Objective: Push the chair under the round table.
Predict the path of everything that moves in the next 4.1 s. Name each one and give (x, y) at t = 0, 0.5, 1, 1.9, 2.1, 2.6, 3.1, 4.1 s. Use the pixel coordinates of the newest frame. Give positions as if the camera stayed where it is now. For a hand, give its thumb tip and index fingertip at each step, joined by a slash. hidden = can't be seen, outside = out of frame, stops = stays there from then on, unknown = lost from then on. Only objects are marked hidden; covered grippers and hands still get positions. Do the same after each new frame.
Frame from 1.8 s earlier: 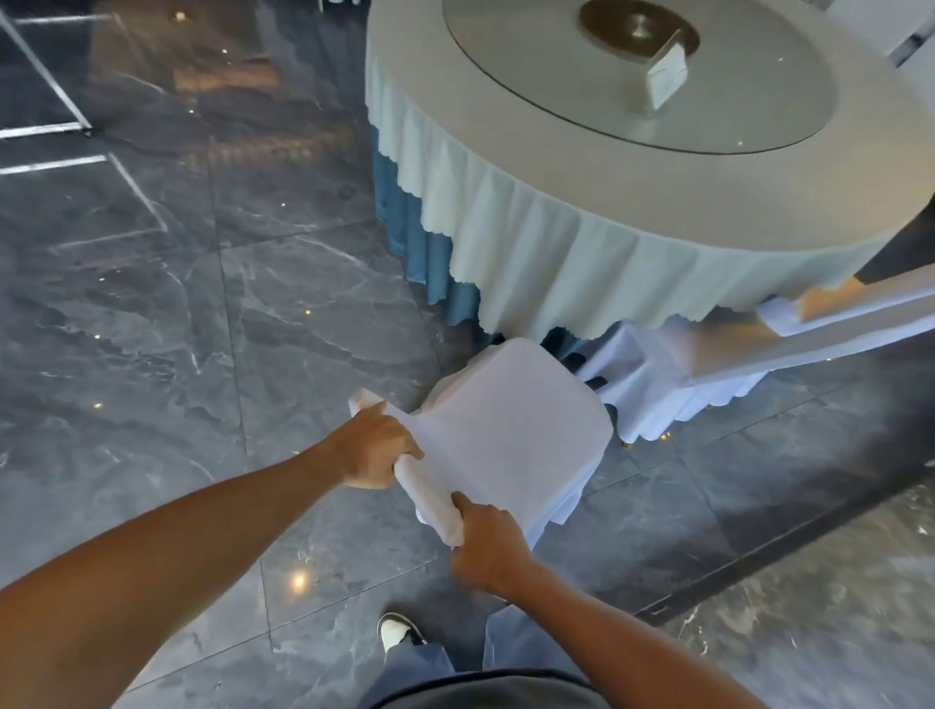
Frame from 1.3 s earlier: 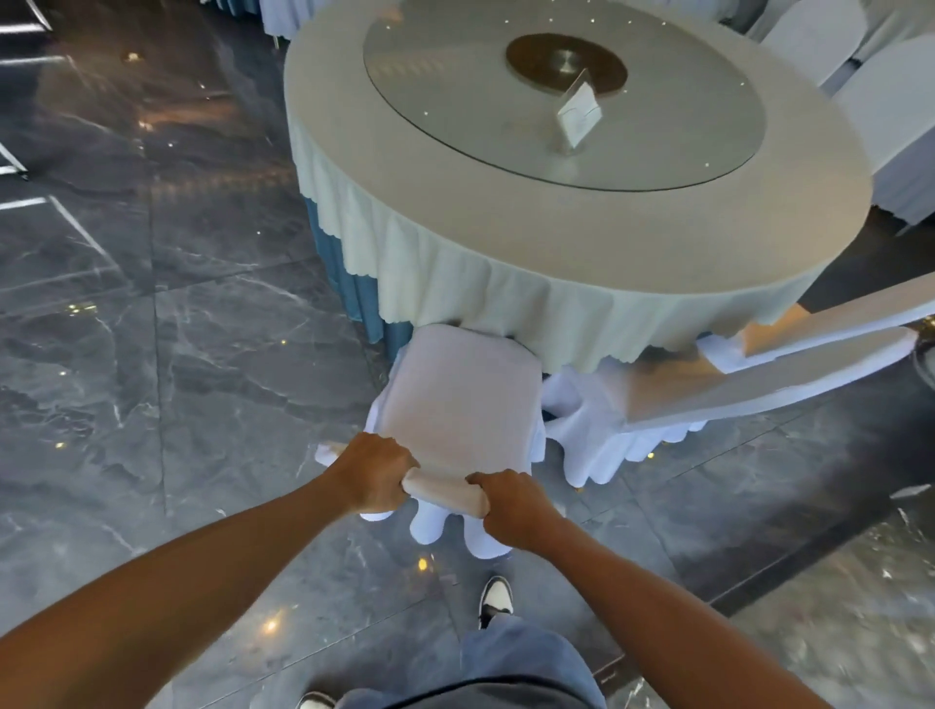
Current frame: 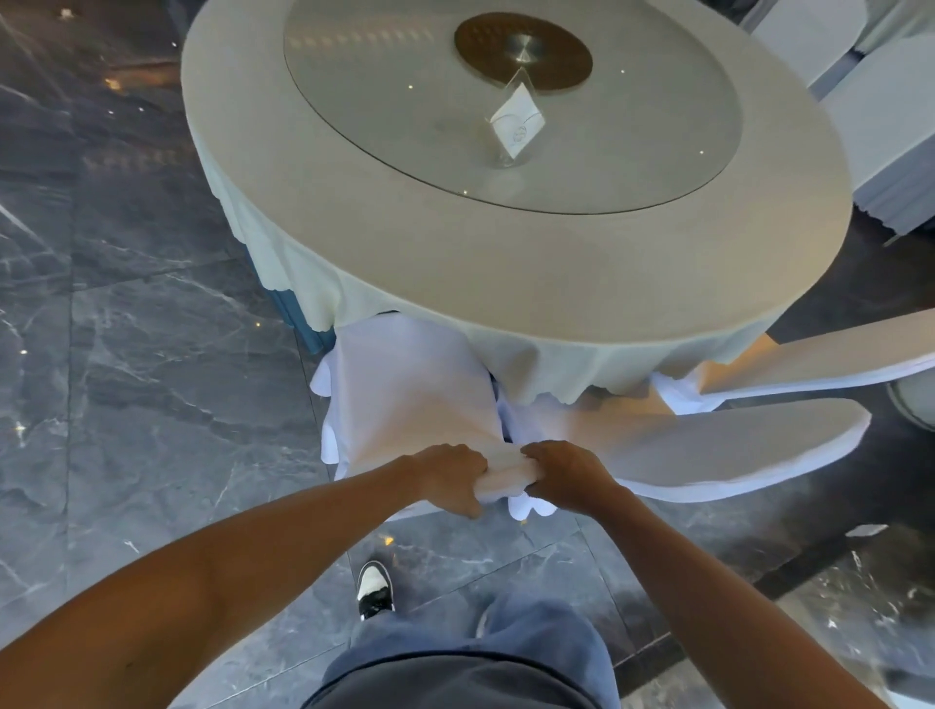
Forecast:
white-covered banquet chair: (413, 412) (412, 422) (409, 424) (428, 445) stops
white-covered banquet chair: (650, 443) (726, 449) (727, 444) (717, 415) (717, 416) (710, 416) (725, 421) (803, 403)
left hand: (476, 511)/(476, 487) (543, 491)/(536, 466) (533, 473)/(531, 464) (587, 478)/(584, 477) (588, 477)/(584, 475) (602, 474)/(595, 472) (686, 433)/(674, 425) (831, 395)/(824, 390)
right hand: (527, 488)/(524, 456) (668, 498)/(651, 453) (741, 476)/(727, 466) (719, 435)/(707, 425) (717, 435)/(706, 424) (712, 438)/(703, 431) (752, 431)/(742, 417) (934, 351)/(922, 350)

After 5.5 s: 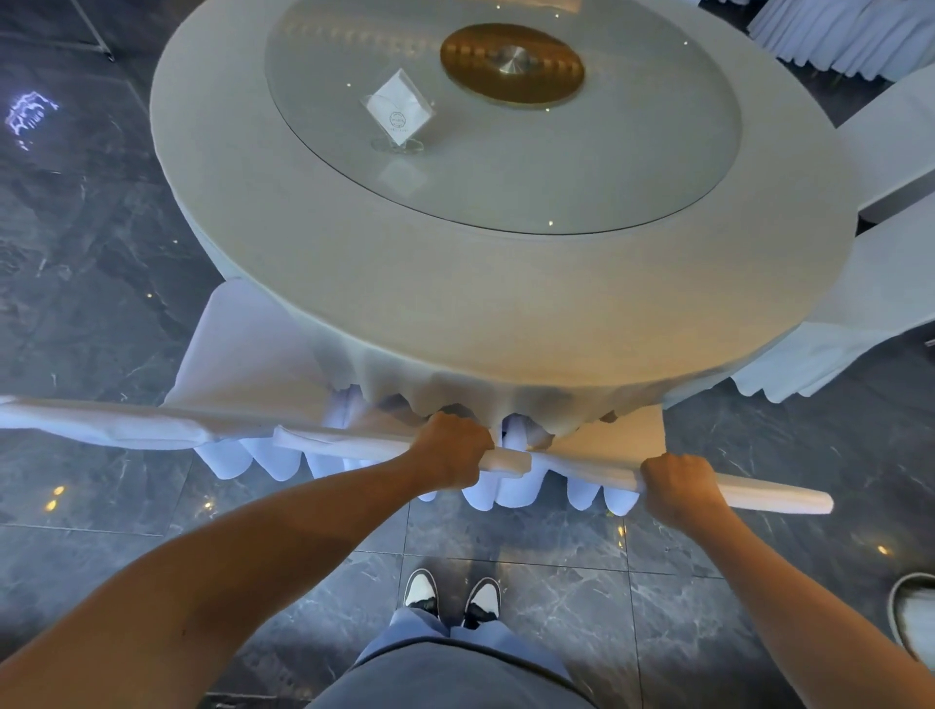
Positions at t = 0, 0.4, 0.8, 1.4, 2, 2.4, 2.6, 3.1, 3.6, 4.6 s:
white-covered banquet chair: (394, 436) (401, 439) (407, 442) (502, 458) stops
white-covered banquet chair: (628, 465) (629, 470) (631, 469) outside stops
white-covered banquet chair: (888, 139) (888, 139) (888, 139) (888, 139) (888, 139) (888, 139) (888, 139) (888, 139) (888, 139) (875, 154)
left hand: (460, 464)/(469, 462) (469, 469)/(477, 462) (502, 470)/(493, 459) (711, 444)/(704, 426) (918, 380)/(886, 360) outside outside outside outside outside
right hand: (651, 480)/(650, 471) (650, 488)/(648, 478) (641, 492)/(635, 473) (807, 480)/(828, 500) outside outside outside outside outside outside

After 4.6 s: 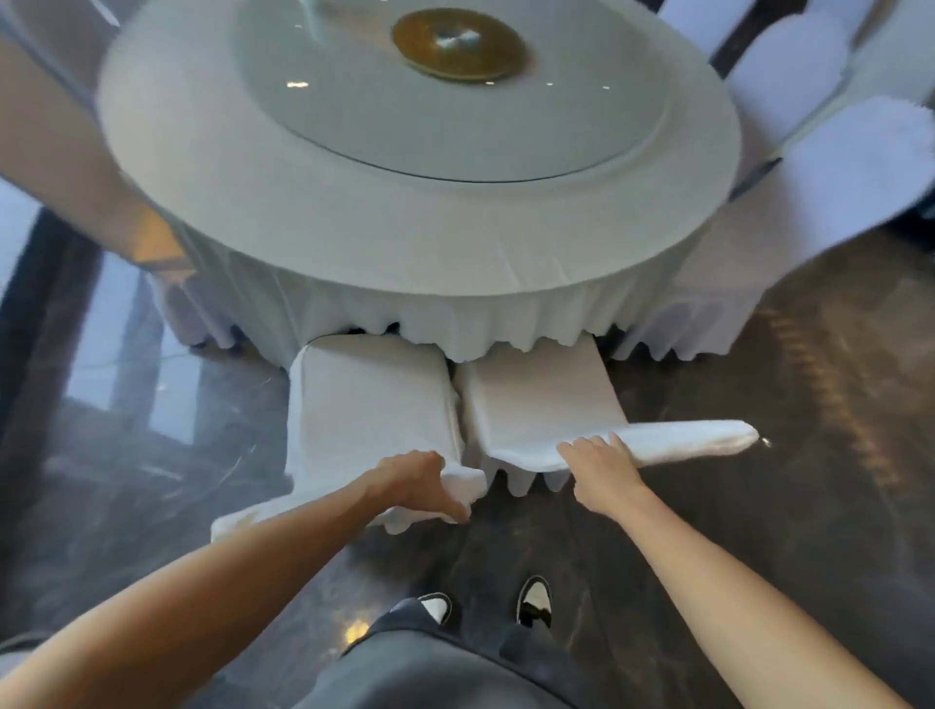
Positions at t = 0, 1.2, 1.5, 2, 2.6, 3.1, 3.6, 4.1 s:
white-covered banquet chair: (365, 446) (372, 425) (372, 415) (373, 400) (367, 388) (421, 380) stops
white-covered banquet chair: (562, 417) (563, 401) (562, 400) (555, 384) (553, 381) (507, 423) stops
left hand: (464, 519)/(444, 480) (426, 461)/(429, 454) (418, 448)/(424, 442) (412, 423)/(418, 416) (423, 412)/(418, 405) (589, 374)/(572, 364) (760, 306)/(735, 300) (861, 195)/(829, 176)
right hand: (584, 477)/(568, 455) (584, 430)/(572, 424) (582, 426)/(571, 420) (570, 403)/(561, 399) (563, 403)/(558, 395) (656, 389)/(631, 380) (866, 326)/(833, 318) outside/(922, 160)

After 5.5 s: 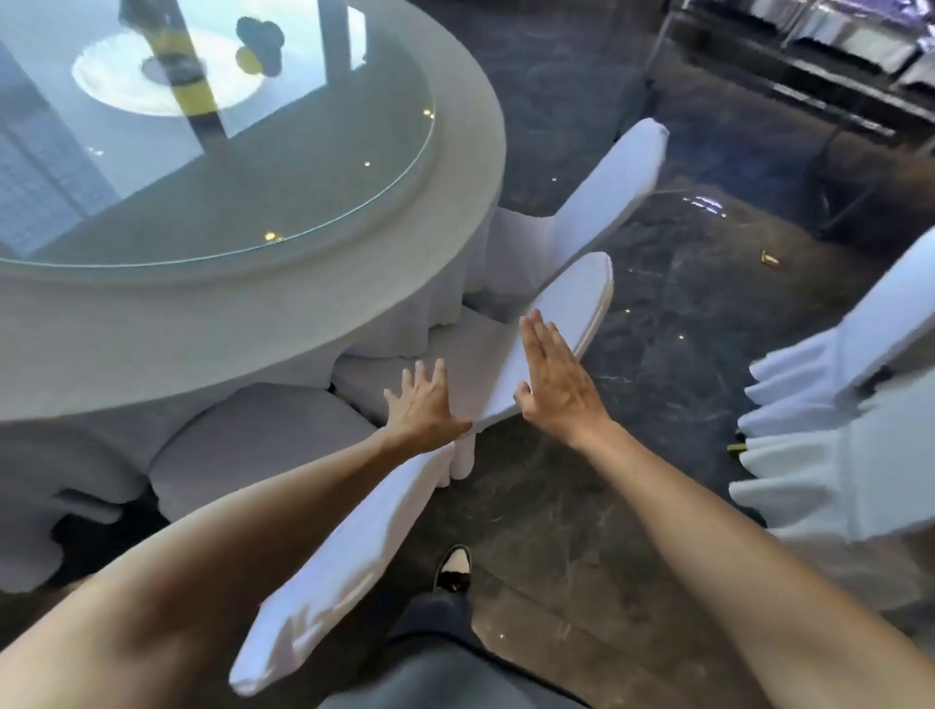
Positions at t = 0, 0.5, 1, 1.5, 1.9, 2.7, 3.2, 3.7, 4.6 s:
white-covered banquet chair: (307, 490) (307, 490) (321, 500) (319, 501) (327, 494) (321, 498) (325, 489) stops
white-covered banquet chair: (562, 234) (562, 234) (562, 234) (562, 234) (562, 234) (562, 234) (562, 234) (562, 234) (579, 215)
left hand: (474, 419)/(442, 359) (480, 428)/(455, 423) (438, 468)/(431, 457) (435, 458)/(426, 452) (447, 436)/(437, 431) (447, 436)/(442, 432) (504, 380)/(467, 361) (568, 298)/(552, 291) (563, 277)/(558, 275)
right hand: (526, 390)/(527, 325) (580, 377)/(560, 368) (581, 351)/(565, 355) (533, 354)/(526, 357) (518, 352)/(509, 354) (518, 352)/(512, 355) (527, 346)/(520, 345) (579, 263)/(566, 260) (632, 191)/(624, 195)

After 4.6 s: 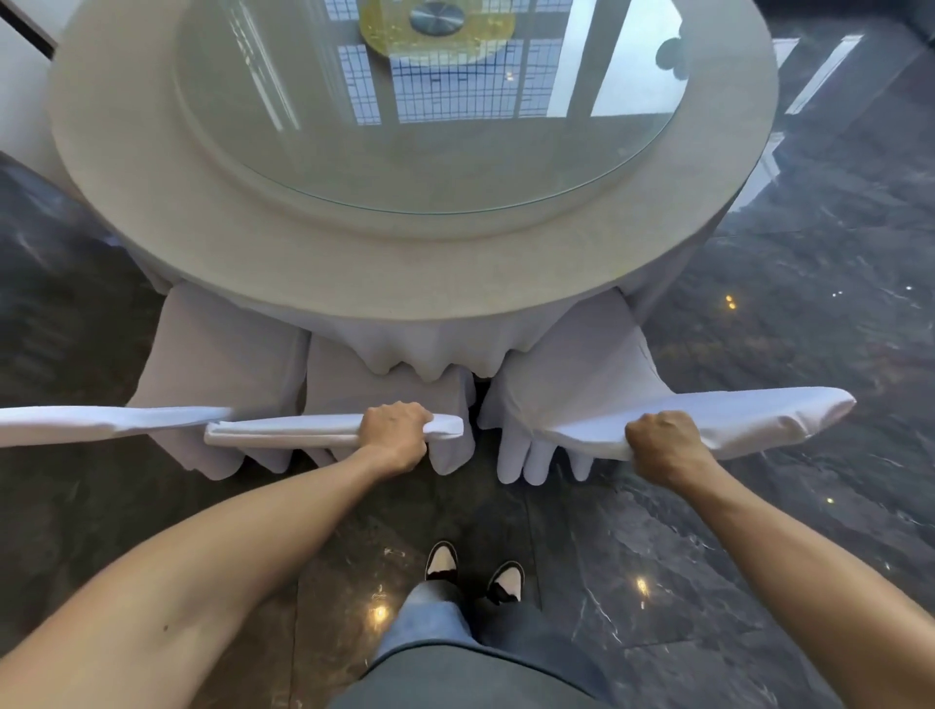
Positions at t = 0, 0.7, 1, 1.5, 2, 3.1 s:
white-covered banquet chair: (621, 406) (582, 408) (584, 408) (579, 410) (578, 405) (582, 399)
left hand: (411, 435)/(424, 428) (413, 435)/(418, 432) (415, 440)/(424, 425) (416, 444)/(430, 421) (428, 447)/(429, 421) (438, 440)/(425, 437)
right hand: (646, 443)/(643, 437) (550, 429)/(549, 419) (558, 436)/(556, 427) (559, 441)/(555, 433) (538, 447)/(545, 431) (526, 425)/(542, 432)

